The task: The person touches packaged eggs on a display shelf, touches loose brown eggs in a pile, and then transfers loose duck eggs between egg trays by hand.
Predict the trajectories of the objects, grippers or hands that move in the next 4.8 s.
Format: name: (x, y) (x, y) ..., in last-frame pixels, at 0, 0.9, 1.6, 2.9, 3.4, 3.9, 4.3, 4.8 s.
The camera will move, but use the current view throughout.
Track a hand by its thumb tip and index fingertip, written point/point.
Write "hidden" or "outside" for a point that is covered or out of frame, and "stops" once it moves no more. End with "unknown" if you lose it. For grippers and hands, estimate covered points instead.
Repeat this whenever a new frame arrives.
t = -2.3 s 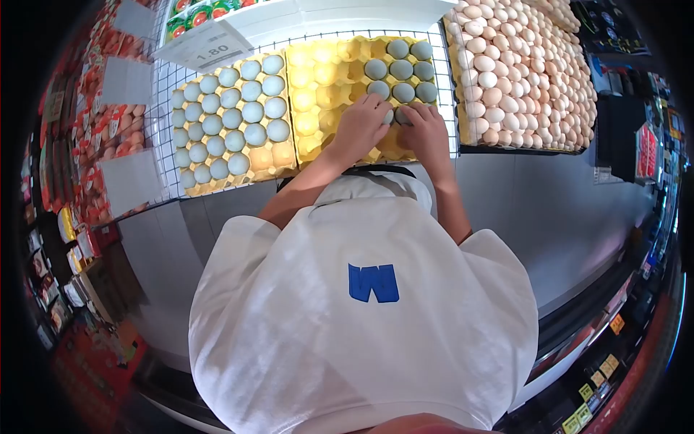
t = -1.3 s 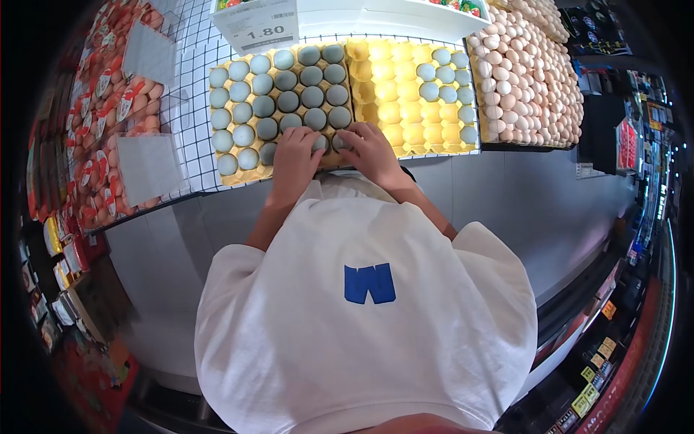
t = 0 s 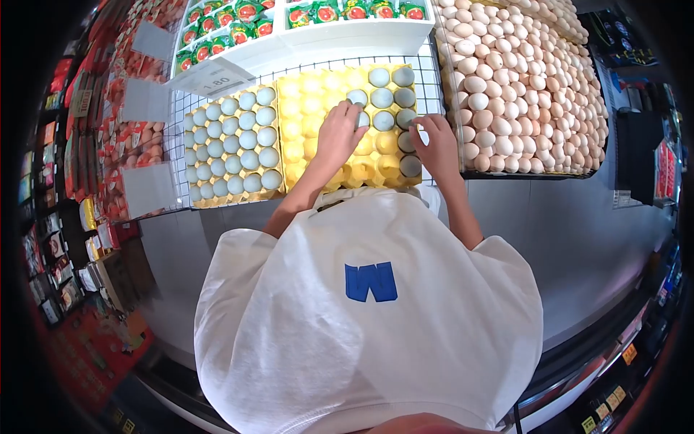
pale blue duck egg: (410, 166) (361, 76) (355, 78) stops
pale blue duck egg: (408, 141) (408, 141) (408, 141) (384, 142) stops
right hand: (413, 129)/(416, 120) (361, 85)/(360, 67) (402, 111)/(402, 101) (385, 154)/(380, 140) (381, 155)/(377, 140) (385, 149)/(385, 134) (407, 126)/(421, 107) (402, 128)/(416, 110)

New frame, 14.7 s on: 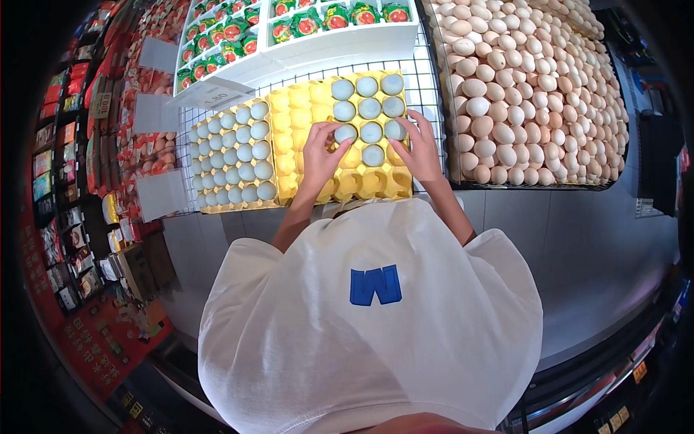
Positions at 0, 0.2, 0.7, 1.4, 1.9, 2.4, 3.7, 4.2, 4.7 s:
pale blue duck egg: (373, 155) (373, 155) (373, 155) (373, 155) (373, 155) (373, 155) (373, 161) (392, 145) (372, 155)
left hand: (350, 141)/(341, 126) (350, 141)/(341, 126) (350, 141)/(340, 126) (355, 141)/(350, 126) (373, 141)/(369, 125) (375, 141)/(368, 123) (375, 139)/(367, 125) (373, 143)/(367, 122) (361, 142)/(362, 128)

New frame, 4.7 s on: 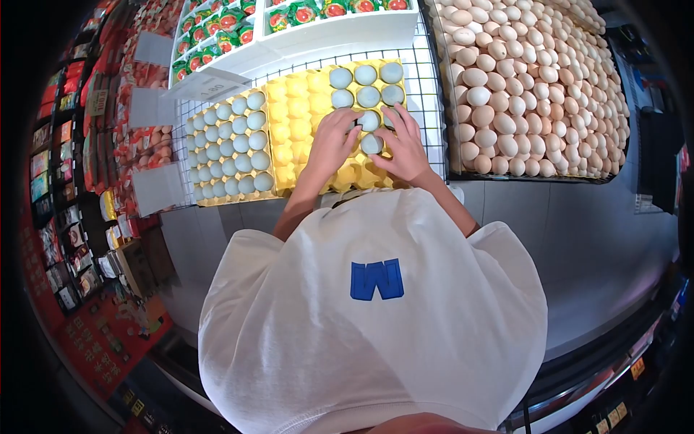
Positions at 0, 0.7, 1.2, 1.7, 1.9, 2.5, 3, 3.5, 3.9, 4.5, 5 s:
pale blue duck egg: (264, 181) (264, 181) (261, 182) (262, 182) (263, 183) (303, 157) (374, 171) (371, 170) (372, 170) (314, 132) (321, 125)
left hand: (360, 130)/(360, 116) (302, 153)/(302, 144) (269, 187)/(264, 176) (268, 185)/(263, 173) (268, 184)/(261, 173) (307, 165)/(296, 152) (377, 181)/(378, 164) (373, 182)/(373, 162) (373, 183)/(370, 160) (323, 140)/(306, 125) (329, 133)/(313, 119)
right hand: (373, 155)/(377, 135) (373, 155)/(377, 135) (364, 146)/(366, 131) (387, 136)/(392, 122) (395, 143)/(400, 129) (408, 137)/(411, 123) (406, 138)/(408, 126) (401, 140)/(404, 127) stops

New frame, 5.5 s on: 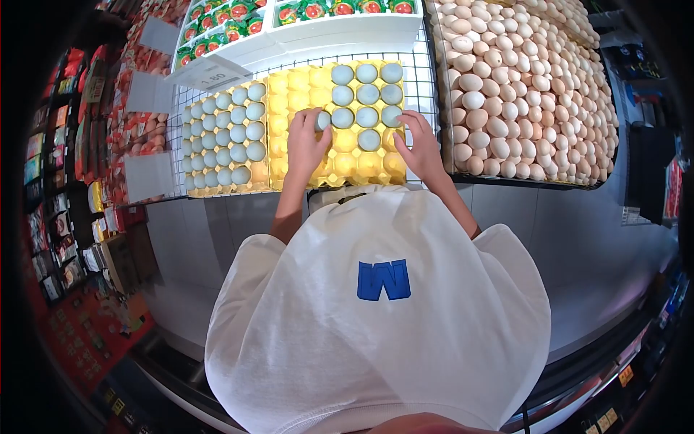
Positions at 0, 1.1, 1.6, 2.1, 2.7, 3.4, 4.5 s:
pale blue duck egg: (322, 119) (309, 135) (332, 123) (331, 120) (291, 151) (267, 171) (213, 178)
pale blue duck egg: (369, 140) (369, 140) (369, 140) (369, 140) (369, 140) (367, 138) (259, 182)
pale blue duck egg: (343, 117) (343, 117) (342, 117) (342, 117) (315, 139) (289, 162) (230, 173)
pale blue duck egg: (391, 116) (391, 116) (391, 116) (392, 117) (399, 138) (381, 144) (280, 186)
left hand: (328, 127)/(321, 109) (323, 123)/(319, 122) (348, 128)/(333, 112) (349, 126)/(333, 111) (311, 142)/(306, 136) (287, 166)/(283, 158) (226, 180)/(221, 167)
right hand: (395, 137)/(400, 120) (391, 131)/(393, 110) (392, 129)/(392, 108) (393, 128)/(392, 108) (393, 133)/(392, 123) (366, 152)/(374, 132) (259, 194)/(261, 175)

